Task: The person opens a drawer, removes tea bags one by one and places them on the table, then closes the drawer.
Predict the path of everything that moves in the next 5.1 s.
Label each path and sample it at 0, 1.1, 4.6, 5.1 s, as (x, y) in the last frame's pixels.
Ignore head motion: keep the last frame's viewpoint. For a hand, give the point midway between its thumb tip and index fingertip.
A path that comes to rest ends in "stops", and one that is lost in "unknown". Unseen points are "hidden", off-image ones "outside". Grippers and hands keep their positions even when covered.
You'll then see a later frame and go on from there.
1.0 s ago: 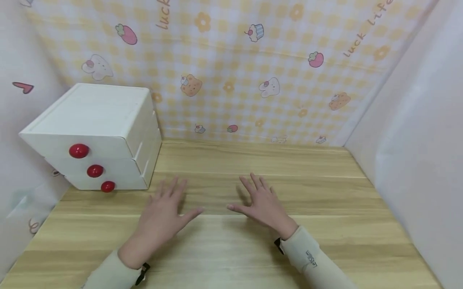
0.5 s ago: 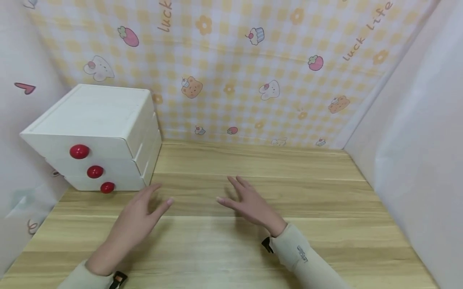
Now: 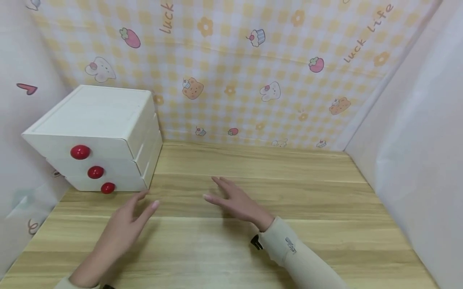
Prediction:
white three-drawer cabinet with red knobs: (101, 138) (101, 138) (112, 143) (125, 144)
white drawer with red knob: (82, 148) (82, 148) (94, 154) (110, 155)
white drawer with red knob: (96, 169) (96, 169) (107, 175) (121, 176)
left hand: (147, 196) (78, 190) (55, 166) unknown
right hand: (206, 186) (168, 181) unknown

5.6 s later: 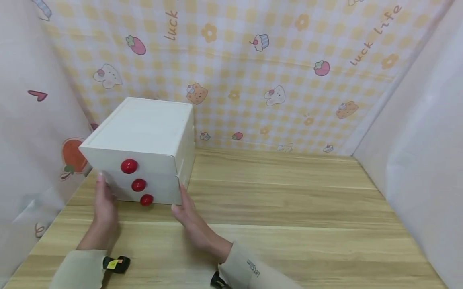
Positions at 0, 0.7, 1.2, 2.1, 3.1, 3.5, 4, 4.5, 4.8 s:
white three-drawer cabinet with red knobs: (143, 150) (170, 151) (190, 151) (221, 148) (243, 145) (248, 144) stops
white drawer with red knob: (131, 161) (164, 163) (187, 163) (221, 159) (244, 155) (250, 154) stops
white drawer with red knob: (140, 182) (169, 184) (189, 183) (221, 178) (242, 173) (247, 172) stops
left hand: (93, 173) (126, 174) (149, 173) (186, 170) (208, 165) (214, 163) (212, 163) (208, 171) (222, 176)
right hand: (173, 193) (204, 195) (223, 193) (251, 185) (272, 176) (277, 175) (279, 174) (285, 145) (278, 127)

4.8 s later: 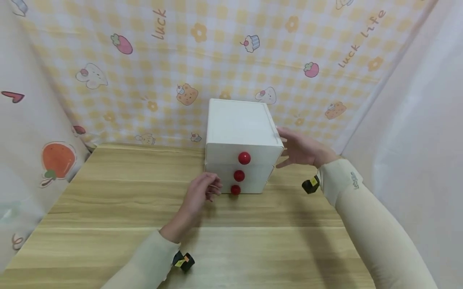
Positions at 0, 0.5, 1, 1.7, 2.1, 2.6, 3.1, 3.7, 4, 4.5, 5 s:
white drawer with red knob: (244, 155) (244, 155) (244, 155) (244, 156) (245, 160) (247, 167) (249, 176) stops
left hand: (214, 178) (238, 167) (248, 161) (249, 161) (250, 171) (254, 187) (257, 204) (261, 214) (261, 234) (265, 199) (247, 180)
right hand: (270, 128) (260, 116) (251, 120) stops

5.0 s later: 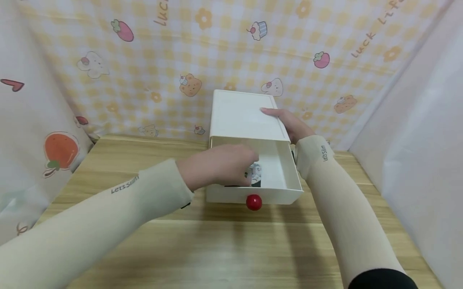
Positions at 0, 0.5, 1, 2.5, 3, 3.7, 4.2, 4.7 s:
white and black tea bag: (250, 175) (247, 174) (247, 165) (155, 172) (152, 184) stops
left hand: (251, 176) (247, 175) (248, 161) (154, 167) (150, 179) (149, 182) (148, 181) (168, 178)

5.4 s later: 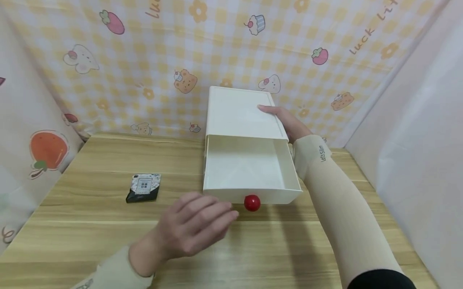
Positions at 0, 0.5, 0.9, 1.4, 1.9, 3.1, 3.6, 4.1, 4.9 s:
white drawer with red knob: (249, 173) (249, 172) (248, 166) (246, 154) (245, 148) stops
white drawer with red knob: hidden hidden hidden (243, 170) (243, 170) (242, 167) (241, 172) (242, 185) (243, 197)
left hand: (229, 219) (261, 209) (254, 191) (252, 164) (252, 154) (239, 168) (242, 179) (245, 201) (249, 235)

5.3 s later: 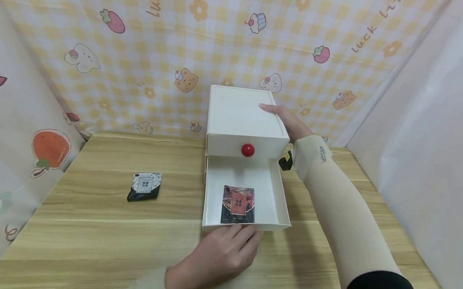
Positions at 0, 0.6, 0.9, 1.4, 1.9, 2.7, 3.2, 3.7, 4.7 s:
red and black tea bag: (238, 205) (238, 205) (241, 206) (241, 205) (245, 197) (202, 185) (178, 185) stops
left hand: (257, 241) (241, 217) (242, 218) (242, 215) (242, 202) (199, 187) (176, 189) (174, 193) (182, 188)

